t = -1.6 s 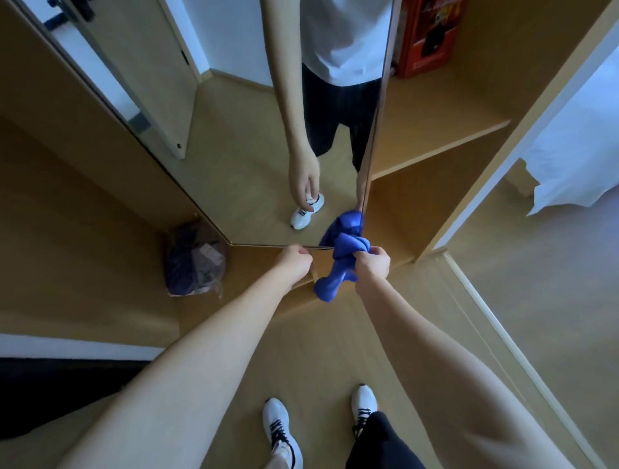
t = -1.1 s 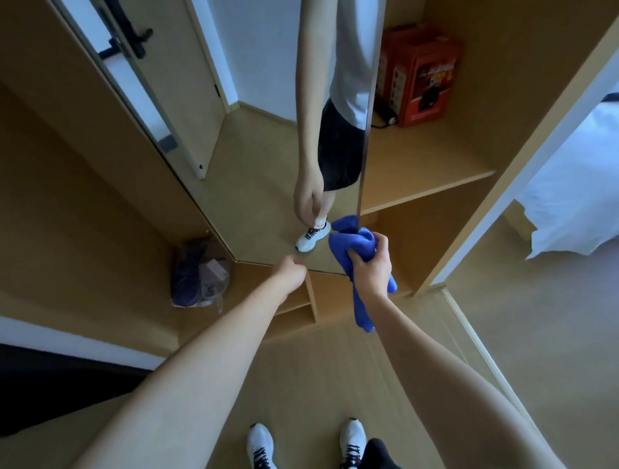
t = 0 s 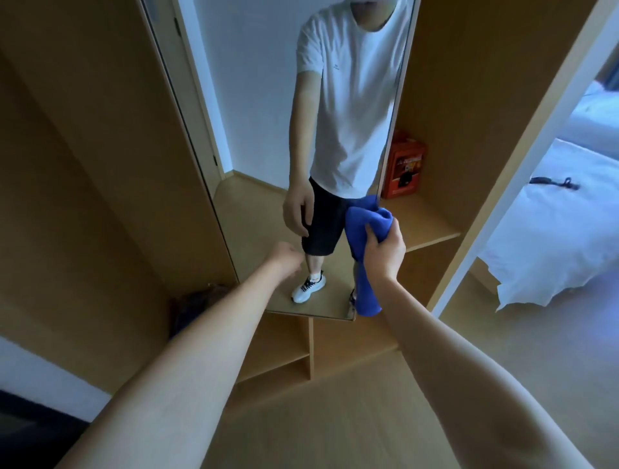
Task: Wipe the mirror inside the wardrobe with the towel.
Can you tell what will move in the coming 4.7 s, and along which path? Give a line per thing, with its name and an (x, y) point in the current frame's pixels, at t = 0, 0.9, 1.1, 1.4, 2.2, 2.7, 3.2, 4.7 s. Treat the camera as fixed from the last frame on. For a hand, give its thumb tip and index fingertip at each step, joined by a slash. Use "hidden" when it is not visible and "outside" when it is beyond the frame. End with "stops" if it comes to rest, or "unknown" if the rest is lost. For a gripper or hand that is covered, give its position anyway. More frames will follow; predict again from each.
blue towel: (368, 242) (389, 126) (386, 131) (396, 82) outside outside outside outside
framed full-length mirror: (285, 131) (285, 131) (285, 131) (285, 131) (285, 131) (285, 131) (284, 100) (293, 92)
left hand: (298, 257)/(301, 263) (260, 126)/(267, 139) (224, 68)/(233, 82) (226, 32)/(236, 51) outside outside outside outside
right hand: (372, 228)/(377, 214) (400, 59)/(407, 53) (391, 78)/(406, 66) outside outside outside outside outside

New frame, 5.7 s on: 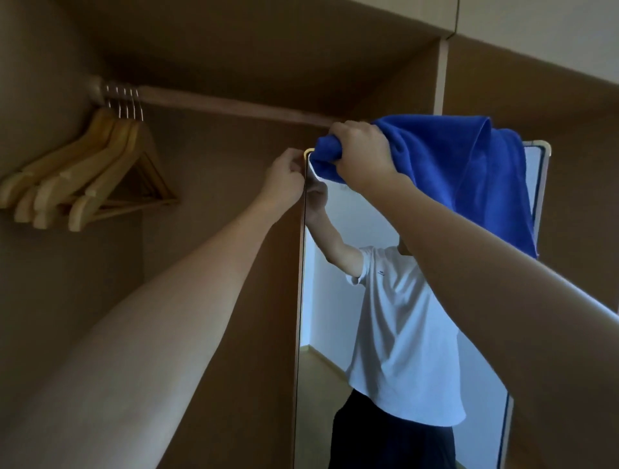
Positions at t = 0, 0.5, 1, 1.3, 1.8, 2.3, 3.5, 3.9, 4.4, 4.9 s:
blue towel: (450, 174) (431, 193) (396, 252) (401, 273) (415, 294) (367, 302) (322, 423) (352, 413) (491, 463) (507, 456)
framed full-length mirror: (411, 348) (398, 347) (409, 363) (422, 360) (415, 363) (400, 376) (403, 374) (396, 379) (393, 387) (399, 392)
left hand: (297, 174)/(309, 159) (288, 182)/(303, 171) (290, 240)/(306, 232) (290, 263)/(306, 257) (302, 275)/(312, 276) (287, 288)/(298, 287) (287, 317)/(297, 321) (299, 313)/(304, 304) (307, 317)/(303, 304) (305, 314)/(300, 308)
right hand: (338, 146)/(332, 136) (327, 172)/(320, 159) (328, 228)/(318, 214) (335, 253)/(324, 240) (345, 261)/(335, 247) (321, 262)/(308, 240) (315, 351)/(304, 332) (387, 333)/(391, 331) (523, 367)/(529, 356) (530, 352)/(537, 344)

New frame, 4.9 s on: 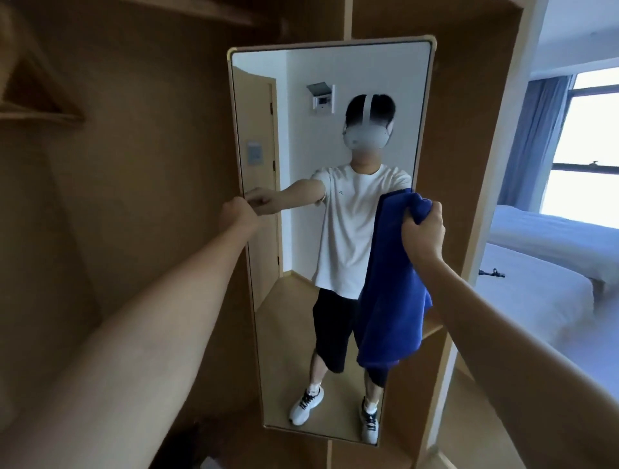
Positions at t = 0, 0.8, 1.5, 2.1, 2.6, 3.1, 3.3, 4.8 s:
blue towel: (395, 280) (389, 308) (362, 329) (391, 336) (419, 342) (404, 335) (394, 327) (349, 307)
framed full-length mirror: (327, 261) (329, 271) (321, 284) (333, 279) (361, 286) (351, 282) (345, 279) (314, 258)
left hand: (246, 215)/(241, 212) (279, 230)/(278, 226) (282, 226)/(283, 223) (339, 207)/(330, 208) (392, 199)/(375, 222) (365, 204)/(363, 229) (356, 202)/(352, 227) (303, 215)/(305, 222)
right hand: (411, 211)/(416, 207) (388, 230)/(396, 222) (370, 246)/(373, 230) (383, 255)/(377, 235) (391, 259)/(394, 253) (376, 253)/(383, 248) (369, 248)/(374, 243) (333, 233)/(333, 227)

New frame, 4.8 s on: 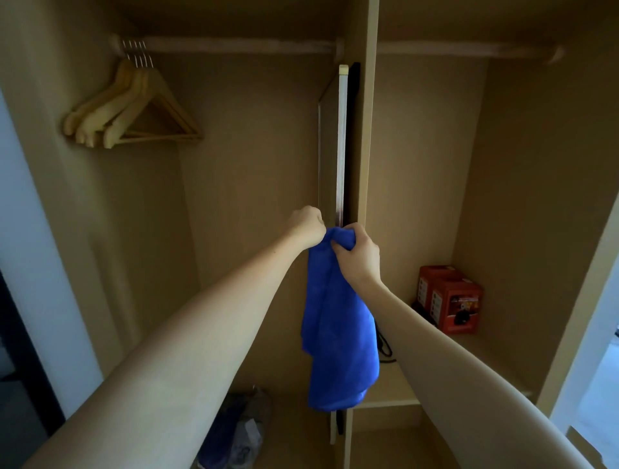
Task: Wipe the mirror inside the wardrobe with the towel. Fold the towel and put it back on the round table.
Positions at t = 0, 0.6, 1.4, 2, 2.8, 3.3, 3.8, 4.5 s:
blue towel: (340, 319) (321, 385) (268, 394) (236, 424) (262, 414) (226, 393) (190, 406) (220, 417)
framed full-length mirror: (332, 266) (327, 243) stops
left hand: (316, 223)/(320, 229) (302, 301)/(299, 296) (246, 331)/(251, 324) (239, 333)/(236, 335) (203, 365)/(212, 360) (200, 305)/(202, 306) (175, 293)/(138, 307) (147, 352)/(144, 350)
right hand: (340, 244)/(341, 238) (311, 293)/(319, 295) (279, 352)/(299, 348) (252, 369)/(263, 370) (261, 328)/(263, 340) (285, 342)/(293, 338) (279, 376)/(278, 382) (304, 367)/(309, 375)

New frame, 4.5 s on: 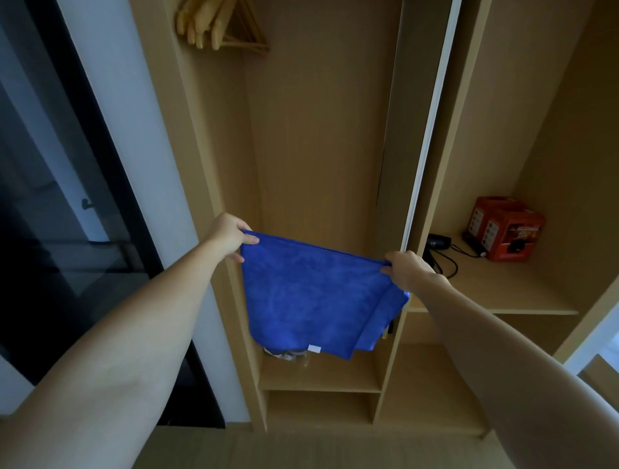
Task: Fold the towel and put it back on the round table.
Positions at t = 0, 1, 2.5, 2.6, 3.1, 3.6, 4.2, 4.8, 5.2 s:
blue towel: (317, 295) (316, 292) (318, 294) (319, 295) (328, 308) (328, 303) (320, 319) (321, 297) (321, 324)
left hand: (256, 242)/(253, 240) (249, 233)/(255, 232) (253, 240)/(249, 238) (255, 241)/(249, 238) (267, 240)/(260, 243) (257, 249)/(265, 252) (273, 253)/(296, 260) (276, 253)/(277, 249) (302, 251)/(304, 250)
right hand: (384, 265)/(389, 271) (391, 256)/(395, 263) (396, 265)/(390, 261) (401, 266)/(389, 263) (393, 256)/(393, 262) (403, 272)/(400, 267) (378, 272)/(363, 264) (393, 268)/(388, 268) (373, 280)/(366, 273)

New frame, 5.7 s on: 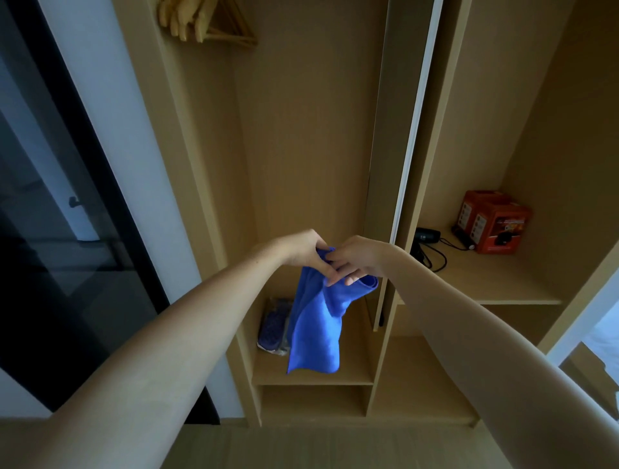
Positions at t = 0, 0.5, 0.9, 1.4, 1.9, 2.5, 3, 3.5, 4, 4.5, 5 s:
blue towel: (321, 308) (312, 294) (318, 307) (324, 303) (320, 270) (323, 283) (317, 279) (323, 272) (322, 273) (347, 297) (438, 341)
left hand: (344, 279)/(323, 268) (311, 262)/(316, 259) (309, 263)/(300, 256) (304, 268)/(293, 263) (309, 274)/(312, 256) (308, 272)/(289, 239) (308, 249)/(303, 244) (301, 268)/(298, 249) (307, 239)/(299, 240) (329, 288)/(334, 277) (432, 312)/(426, 293)
right hand: (328, 260)/(327, 271) (342, 283)/(354, 270) (328, 265)/(340, 266) (326, 255)/(351, 261) (342, 224)/(338, 218) (342, 260)/(347, 258) (348, 256)/(343, 248) (348, 258)/(344, 233) (354, 238)/(356, 241) (368, 280)/(377, 275) (481, 346)/(484, 345)

